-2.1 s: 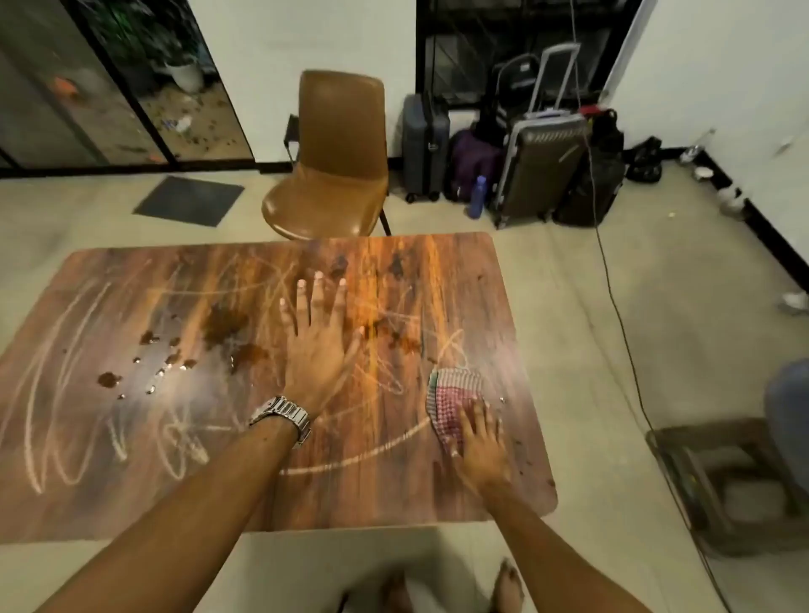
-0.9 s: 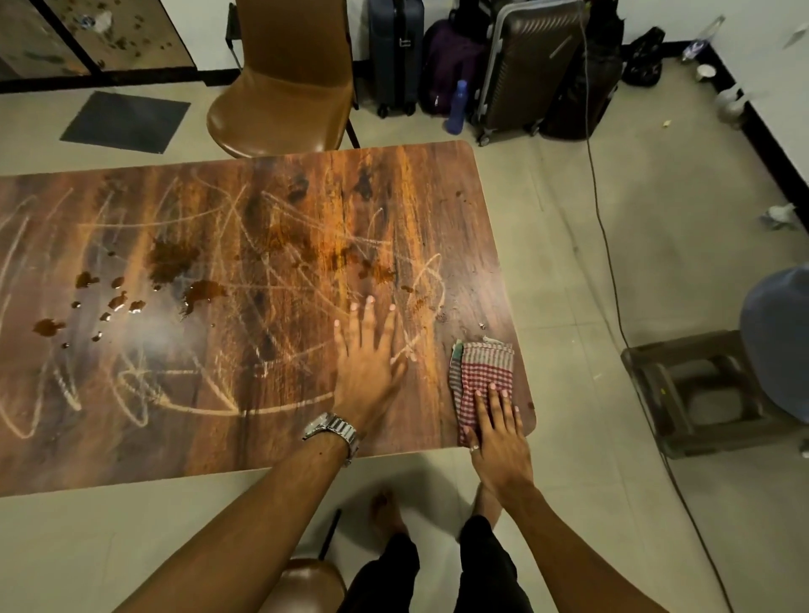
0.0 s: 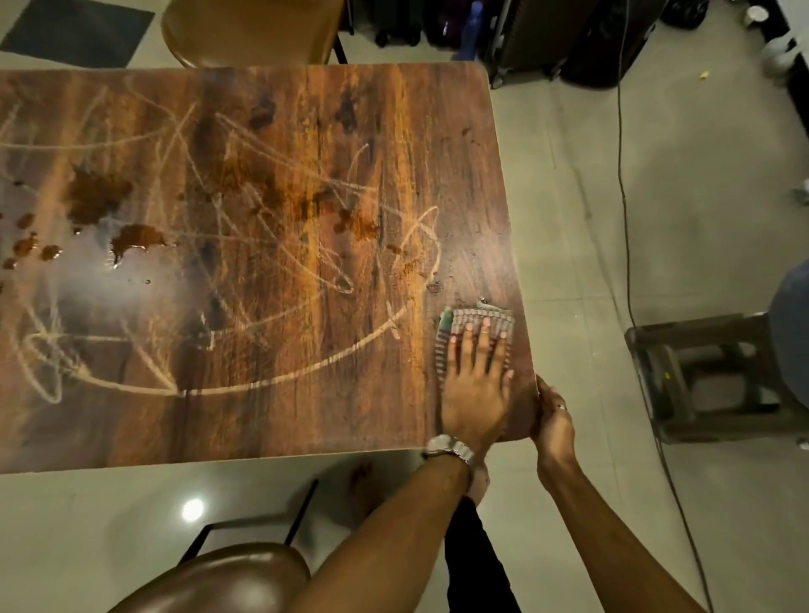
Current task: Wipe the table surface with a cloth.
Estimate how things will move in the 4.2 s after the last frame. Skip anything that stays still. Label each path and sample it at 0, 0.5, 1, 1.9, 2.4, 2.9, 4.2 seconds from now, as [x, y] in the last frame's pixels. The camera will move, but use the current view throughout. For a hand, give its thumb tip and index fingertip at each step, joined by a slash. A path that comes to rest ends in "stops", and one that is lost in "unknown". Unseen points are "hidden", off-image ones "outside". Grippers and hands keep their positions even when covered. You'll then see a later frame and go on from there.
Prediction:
red and white checkered cloth: [474, 348] [169, 377] [367, 354] [475, 350] [325, 304] [213, 306] [213, 349]
left hand: [504, 369]/[492, 330] [203, 378]/[183, 348] [415, 368]/[382, 327] [512, 360]/[492, 322] [348, 294]/[329, 264] [245, 291]/[218, 264] [244, 330]/[211, 301]
right hand: [543, 391]/[523, 375] [538, 372]/[511, 377] [536, 368]/[515, 376] [537, 370]/[511, 372] [527, 354]/[529, 341] [520, 358]/[531, 338] [454, 280]/[466, 251]

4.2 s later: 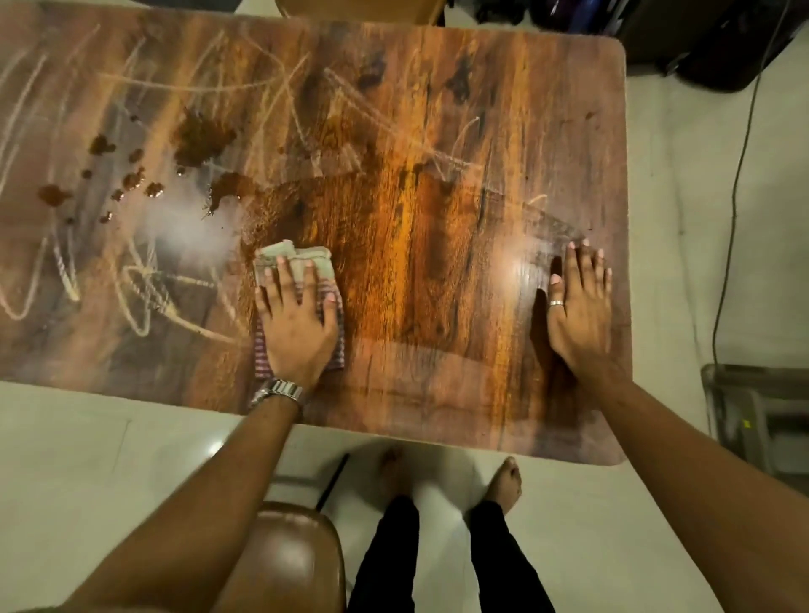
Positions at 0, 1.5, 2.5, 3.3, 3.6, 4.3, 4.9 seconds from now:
red and white checkered cloth: [297, 308] [341, 345] [422, 170] [481, 128] [555, 185] [287, 115] [596, 141]
left hand: [329, 295]/[302, 260] [370, 331]/[345, 295] [447, 160]/[430, 132] [511, 115]/[499, 88] [584, 191]/[577, 145] [306, 97]/[286, 75] [626, 138]/[616, 110]
right hand: [560, 279]/[577, 249] [549, 280]/[565, 251] [630, 175]/[643, 150] [602, 120]/[617, 94] [610, 121]/[626, 97] [559, 118]/[574, 91] [673, 129]/[694, 106]

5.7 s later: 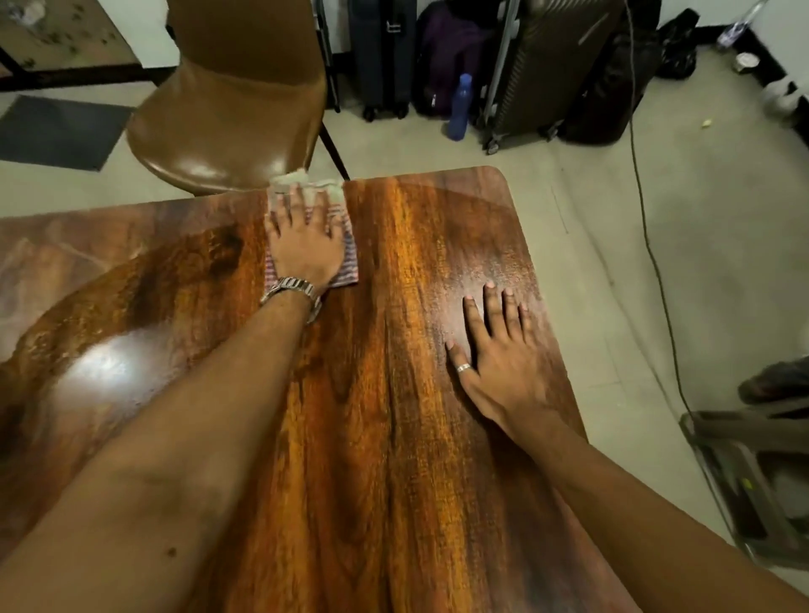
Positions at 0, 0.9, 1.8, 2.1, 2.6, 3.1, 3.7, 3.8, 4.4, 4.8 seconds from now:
red and white checkered cloth: [310, 235] [469, 206] [81, 262] [272, 239] [241, 439] outside outside outside hidden hidden
left hand: [337, 218]/[317, 187] [492, 199]/[486, 175] [103, 240]/[78, 220] [295, 229]/[286, 198] [263, 430]/[255, 383] outside/[244, 610] outside outside unknown
right hand: [455, 336]/[473, 294] [454, 301]/[474, 260] [307, 335]/[340, 264] [312, 347]/[350, 268] [295, 506]/[324, 379] outside/[337, 558] outside outside unknown

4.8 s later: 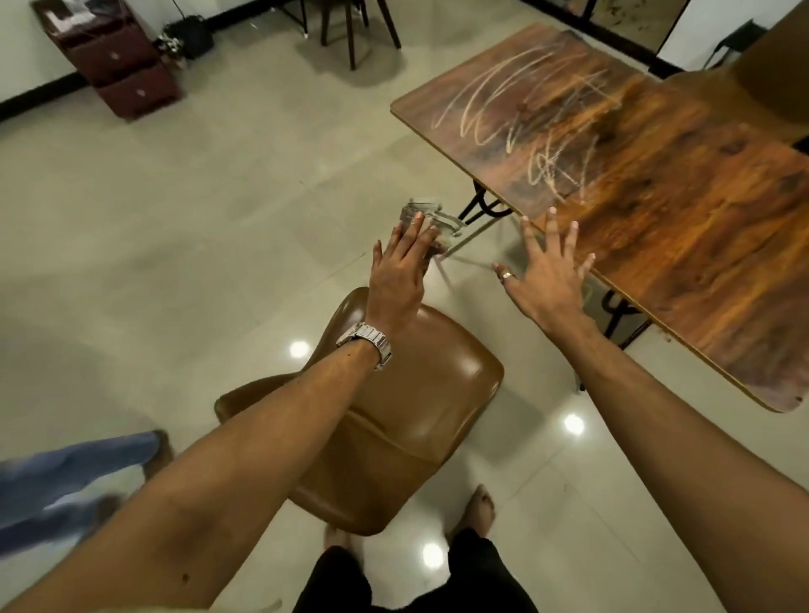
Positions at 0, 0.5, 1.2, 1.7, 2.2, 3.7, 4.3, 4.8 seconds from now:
red and white checkered cloth: [423, 234] [361, 247] [310, 139] [319, 88] [405, 63] [588, 139] [553, 54] [630, 83]
left hand: [418, 255]/[427, 220] [350, 269]/[365, 234] [290, 143]/[324, 127] [302, 86]/[336, 79] [389, 65]/[417, 57] [603, 140]/[611, 137] [570, 52]/[570, 44] [651, 79]/[654, 74]
right hand: [495, 263]/[527, 218] [430, 298]/[474, 258] [366, 195]/[413, 172] [368, 155]/[413, 138] [447, 120]/[487, 111] [597, 153]/[621, 148] [623, 116]/[648, 118] [624, 117]/[650, 117]

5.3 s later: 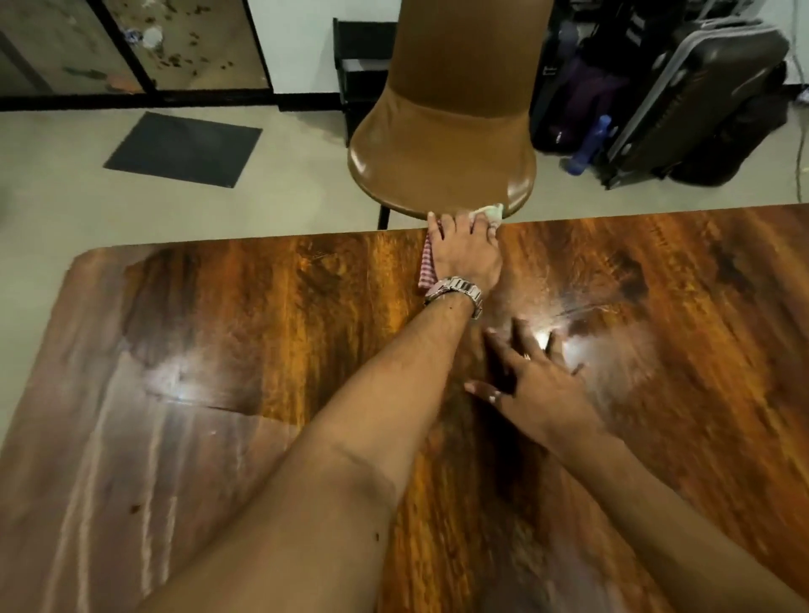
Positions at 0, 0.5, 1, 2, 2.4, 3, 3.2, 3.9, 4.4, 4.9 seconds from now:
red and white checkered cloth: [458, 250] [167, 280] [101, 295] [438, 417] [460, 479] outside outside [314, 585] outside outside
left hand: [487, 235]/[477, 226] [190, 247]/[182, 228] [117, 266]/[98, 246] [478, 421]/[458, 375] [495, 494]/[484, 438] [25, 474]/[7, 432] outside [359, 575]/[334, 509] outside outside
right hand: [468, 381]/[489, 326] [324, 373]/[357, 315] [244, 372]/[287, 313] [564, 478]/[566, 430] [596, 512]/[602, 460] [288, 482]/[308, 423] [290, 488]/[307, 428] [501, 538]/[517, 472] outside/[797, 607] outside

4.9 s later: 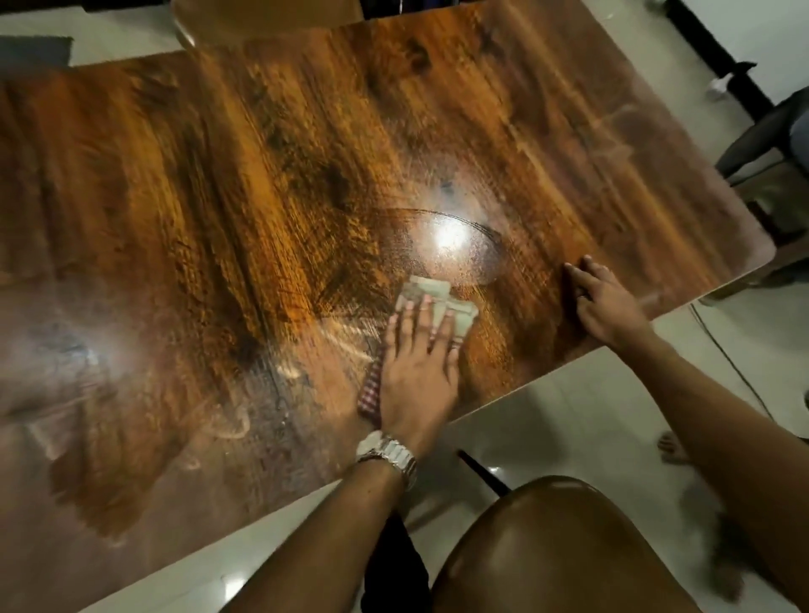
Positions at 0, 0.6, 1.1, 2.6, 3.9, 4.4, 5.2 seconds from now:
red and white checkered cloth: [417, 348] [471, 329] [159, 386] [390, 405] [369, 420] [489, 373] [201, 495]
left hand: [452, 345]/[440, 306] [505, 328]/[490, 287] [187, 370]/[168, 332] [423, 406]/[399, 362] [407, 413]/[383, 370] [520, 390]/[508, 343] [237, 501]/[214, 451]
right hand: [580, 291]/[568, 266] [534, 300]/[526, 266] [327, 328]/[318, 297] [440, 350]/[412, 314] [503, 355]/[484, 325] [545, 358]/[532, 326] [311, 411]/[314, 370]

